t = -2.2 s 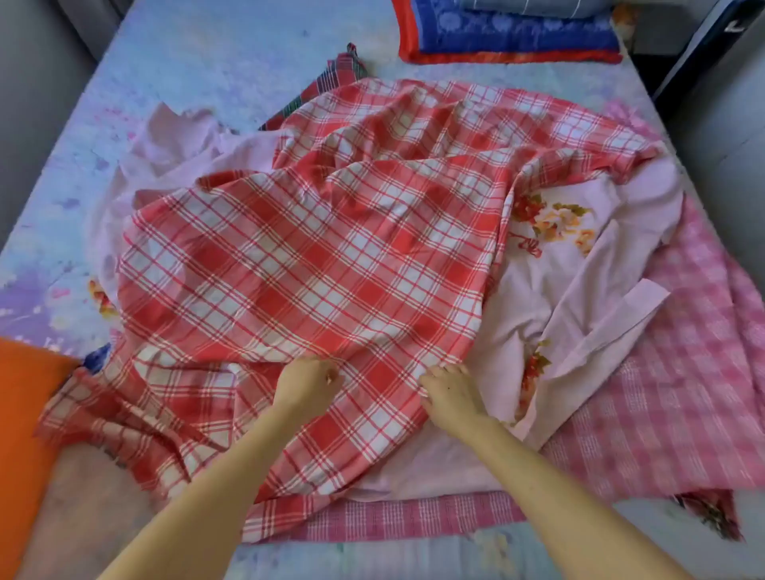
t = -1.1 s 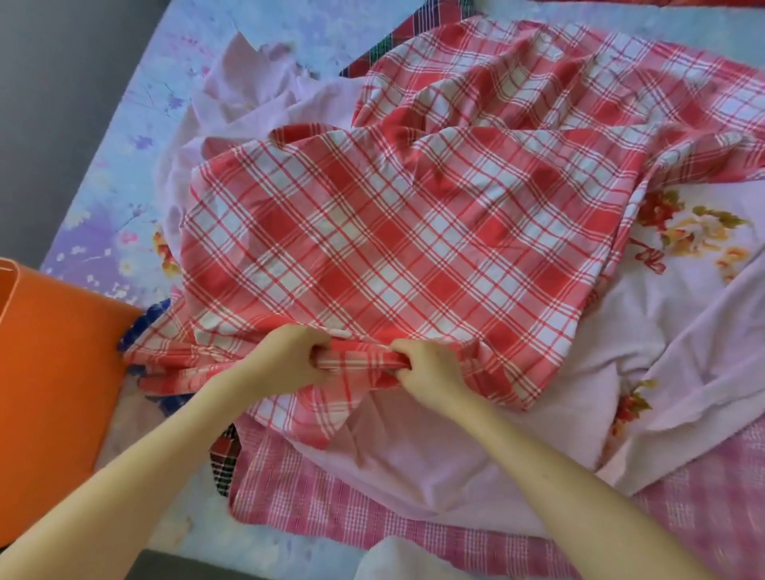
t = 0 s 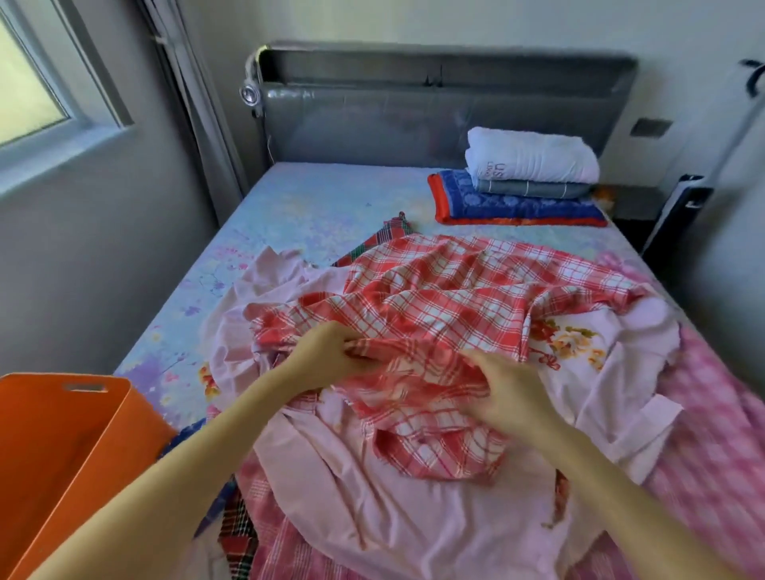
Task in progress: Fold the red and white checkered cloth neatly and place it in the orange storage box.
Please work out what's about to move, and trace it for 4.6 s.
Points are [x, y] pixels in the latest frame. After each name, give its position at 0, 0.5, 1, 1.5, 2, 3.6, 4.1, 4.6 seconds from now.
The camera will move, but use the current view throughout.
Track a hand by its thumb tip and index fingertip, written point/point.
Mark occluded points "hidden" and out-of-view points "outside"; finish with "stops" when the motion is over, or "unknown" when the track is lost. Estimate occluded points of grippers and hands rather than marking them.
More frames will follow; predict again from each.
red and white checkered cloth: [424, 329] [440, 450] outside outside outside [431, 308] [426, 310] [431, 333]
left hand: [387, 368]/[358, 365] [415, 480]/[424, 434] outside/[410, 577] outside [229, 510]/[252, 521] [362, 275]/[362, 282] [379, 300]/[381, 302] [381, 311]/[381, 317]
right hand: [446, 396]/[452, 351] [514, 517]/[519, 497] outside unknown

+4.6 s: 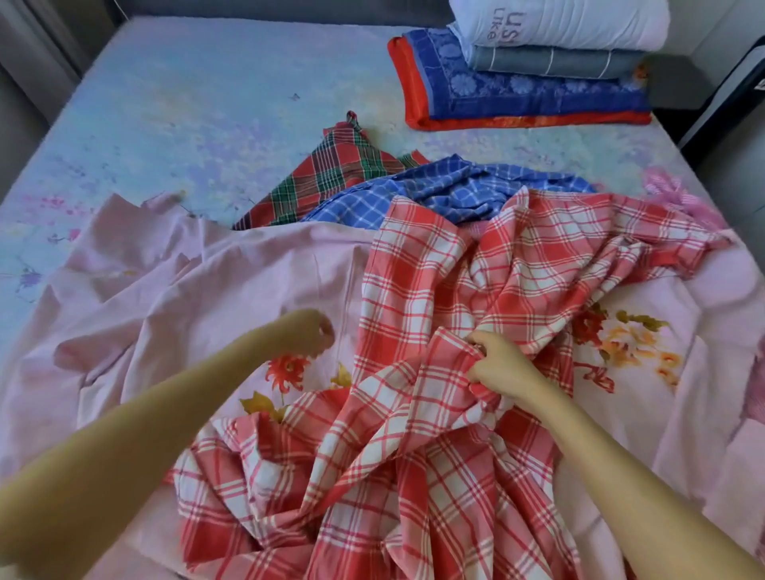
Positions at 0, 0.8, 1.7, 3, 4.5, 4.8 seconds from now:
red and white checkered cloth: [424, 395] [425, 426] [427, 455] hidden hidden hidden
left hand: [328, 341]/[329, 350] [334, 446]/[346, 437] [406, 285]/[398, 286] unknown
right hand: [470, 377]/[451, 354] [448, 345]/[458, 354] [434, 422]/[424, 413] unknown

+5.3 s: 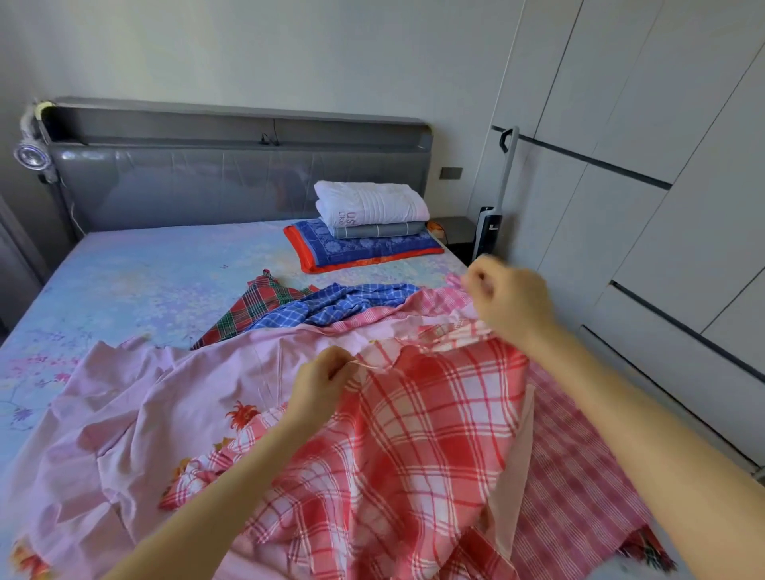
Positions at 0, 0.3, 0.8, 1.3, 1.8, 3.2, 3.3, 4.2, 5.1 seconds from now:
red and white checkered cloth: [400, 460] [381, 477] [374, 508] [453, 494] [515, 483] [532, 454] [545, 432] [585, 406] [466, 320]
left hand: [353, 365]/[353, 369] [377, 364]/[376, 364] [378, 390]/[366, 371] [383, 395]/[384, 381] [466, 432]/[473, 431] [447, 445]/[439, 458] [445, 427]/[436, 440] [369, 390]/[367, 408] [316, 171]/[308, 157]
right hand: [466, 269]/[464, 282] [381, 390]/[367, 341] [396, 390]/[402, 371] [507, 248]/[514, 241] [599, 228]/[603, 225] [585, 213]/[579, 211] [609, 192]/[602, 191] [689, 111]/[675, 112] [587, 143]/[603, 154]

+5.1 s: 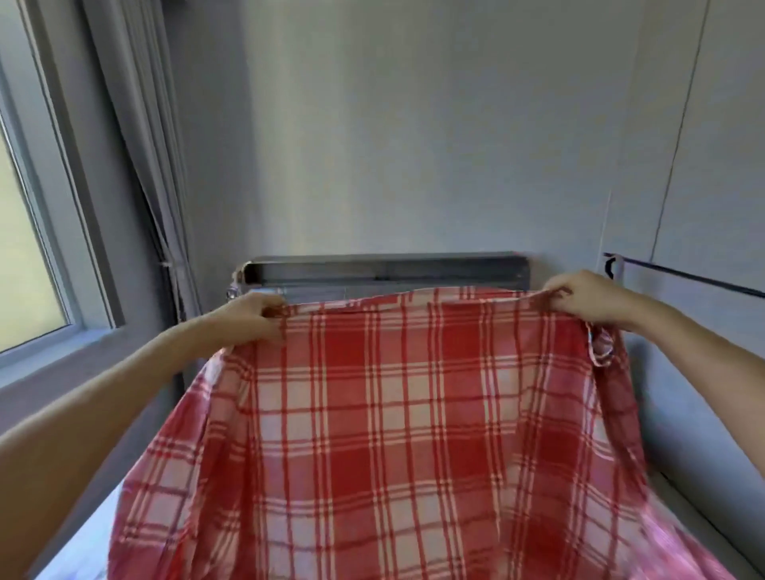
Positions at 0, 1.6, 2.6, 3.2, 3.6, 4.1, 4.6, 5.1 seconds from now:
red and white checkered cloth: [394, 448] [341, 354] outside outside outside outside outside [465, 571]
left hand: [282, 338]/[294, 326] [204, 310]/[213, 310] unknown
right hand: [530, 307]/[550, 315] [524, 310]/[514, 301] outside outside outside outside [563, 539]/[556, 539] [546, 561]/[551, 578]

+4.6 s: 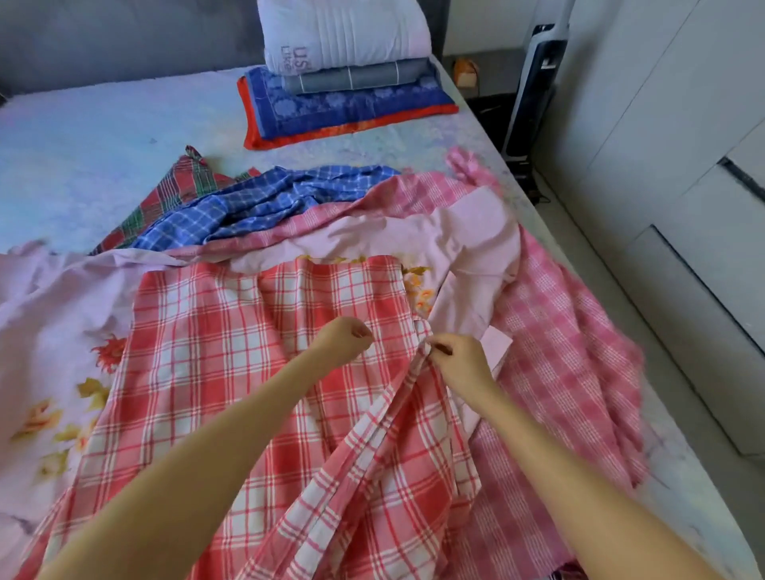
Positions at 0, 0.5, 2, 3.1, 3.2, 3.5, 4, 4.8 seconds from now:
red and white checkered cloth: [305, 431] [330, 361] [340, 365] [340, 359] [336, 349] [307, 364] [286, 427] outside
left hand: [371, 337]/[372, 339] [374, 262]/[372, 263] [392, 331]/[404, 336] [386, 279]/[387, 280] [398, 274]/[395, 269] [389, 273]/[397, 290] [369, 300]/[349, 309] unknown
right hand: [425, 346]/[418, 345] [422, 328]/[425, 341] [407, 327]/[409, 327] [407, 306]/[405, 301] [401, 303]/[400, 294] [392, 286]/[388, 274] [358, 291]/[363, 293] [368, 491]/[360, 450]

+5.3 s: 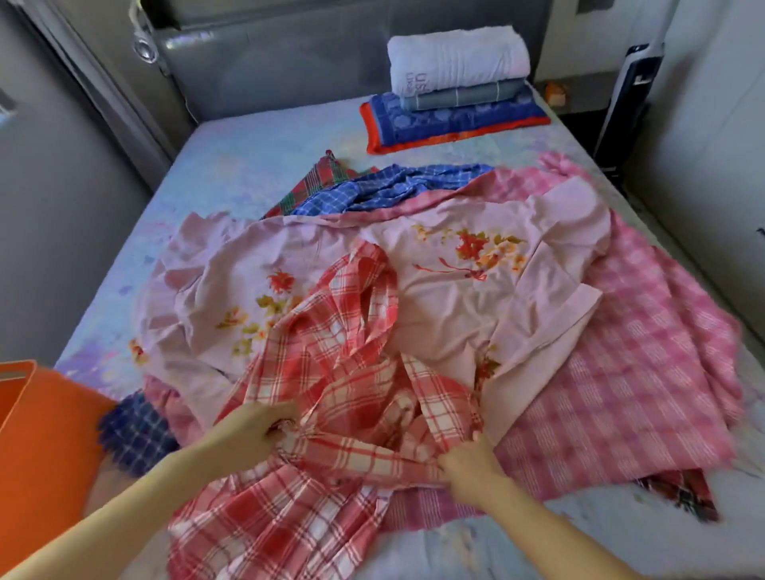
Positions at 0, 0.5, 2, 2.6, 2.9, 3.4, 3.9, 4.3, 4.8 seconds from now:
red and white checkered cloth: [335, 419] [333, 431] [333, 423] [324, 334] [283, 239] [312, 245] [307, 331] [317, 334] outside
left hand: [277, 423]/[294, 429] [301, 452]/[316, 445] [289, 405]/[298, 398] [44, 182]/[39, 167] outside outside outside [0, 154]/outside outside
right hand: [454, 485]/[451, 475] [399, 397]/[415, 391] [454, 393]/[452, 394] [557, 247]/[567, 260] outside outside [627, 282]/[650, 299] [633, 199]/[623, 224] unknown

